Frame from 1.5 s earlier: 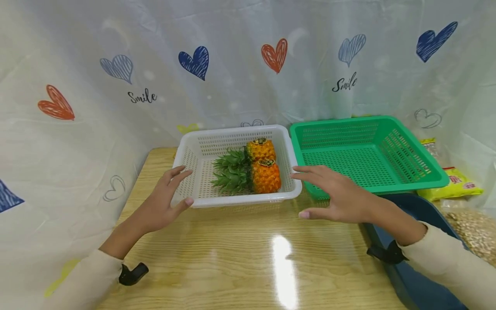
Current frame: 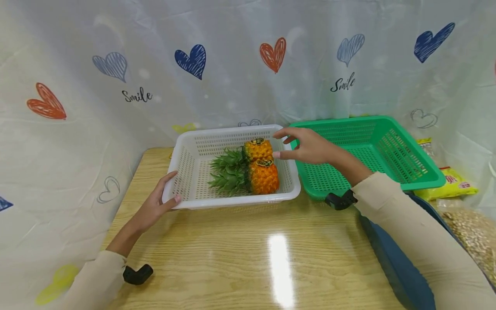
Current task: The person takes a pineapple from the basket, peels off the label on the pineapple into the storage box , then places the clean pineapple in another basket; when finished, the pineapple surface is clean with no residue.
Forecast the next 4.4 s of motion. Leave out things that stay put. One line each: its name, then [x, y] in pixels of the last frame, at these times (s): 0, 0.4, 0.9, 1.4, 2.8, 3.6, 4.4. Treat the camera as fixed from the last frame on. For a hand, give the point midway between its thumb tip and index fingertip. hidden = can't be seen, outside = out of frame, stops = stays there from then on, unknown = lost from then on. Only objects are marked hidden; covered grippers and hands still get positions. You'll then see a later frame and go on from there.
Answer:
right hand: [272, 145] [264, 136] [257, 134] [253, 141] [252, 144] [250, 149] [249, 150]

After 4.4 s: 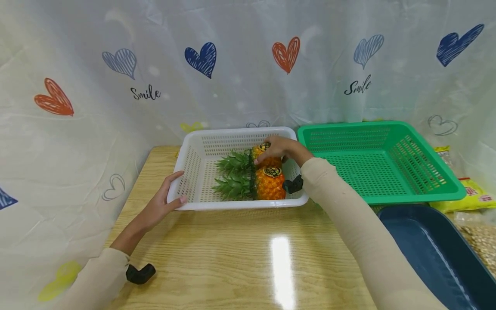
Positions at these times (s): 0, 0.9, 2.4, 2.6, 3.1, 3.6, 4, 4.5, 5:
yellow-orange pineapple: [258, 156] [259, 153] [260, 142] [261, 141] [265, 150] [268, 159] [269, 177] [272, 201] [269, 227]
round black and gold label: [265, 146] [266, 143] [271, 130] [272, 130] [278, 137] [285, 149] [287, 165] [290, 193] [288, 216]
right hand: [256, 152] [256, 149] [258, 137] [259, 136] [262, 143] [269, 155] [270, 172] [271, 199] [270, 222]

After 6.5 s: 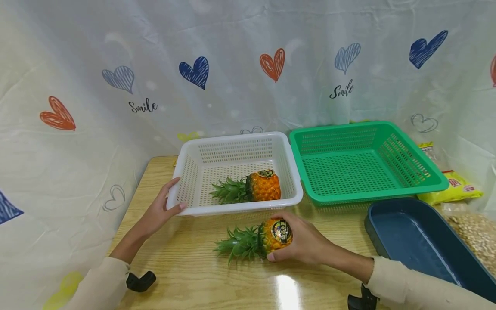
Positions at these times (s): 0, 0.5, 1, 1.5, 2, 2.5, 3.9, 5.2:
left hand: [179, 191] [169, 186] [189, 201] [225, 225] [247, 237] [256, 243] stops

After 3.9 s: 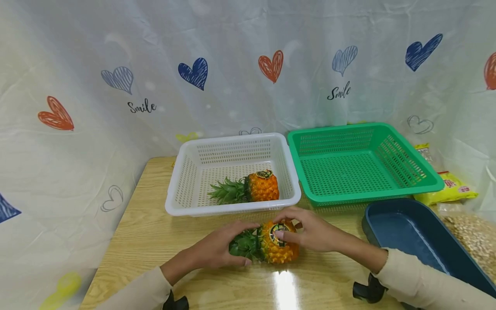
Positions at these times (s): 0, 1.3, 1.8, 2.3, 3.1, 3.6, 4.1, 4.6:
round black and gold label: [280, 233] [280, 235] [281, 236] [283, 237] [290, 235] [296, 231] [316, 216] [347, 207]
right hand: [272, 229] [272, 233] [274, 234] [276, 239] [280, 245] [290, 237] [313, 221] [343, 203]

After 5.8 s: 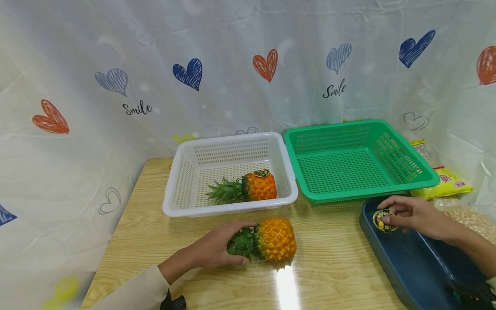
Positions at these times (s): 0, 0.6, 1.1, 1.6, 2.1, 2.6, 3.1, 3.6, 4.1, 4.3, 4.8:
right hand: [380, 213] [371, 217] [371, 219] [374, 218] [380, 205] [362, 210] [333, 224] [303, 230] [284, 229] [280, 229] [269, 231]

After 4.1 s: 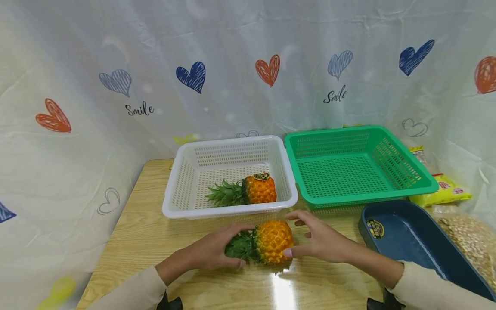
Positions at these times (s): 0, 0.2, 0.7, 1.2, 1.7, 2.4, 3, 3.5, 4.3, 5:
yellow-orange pineapple: [266, 243] [265, 242] [265, 243] [264, 242] [264, 243] [266, 245] [273, 245] [281, 245] [301, 241] [313, 227]
left hand: [250, 244] [249, 244] [249, 244] [250, 243] [250, 244] [250, 246] [247, 248] [246, 247] [224, 217] [214, 206]
right hand: [283, 232] [279, 232] [268, 234] [263, 238] [263, 241] [265, 244] [273, 245] [280, 245] [302, 240] [316, 224]

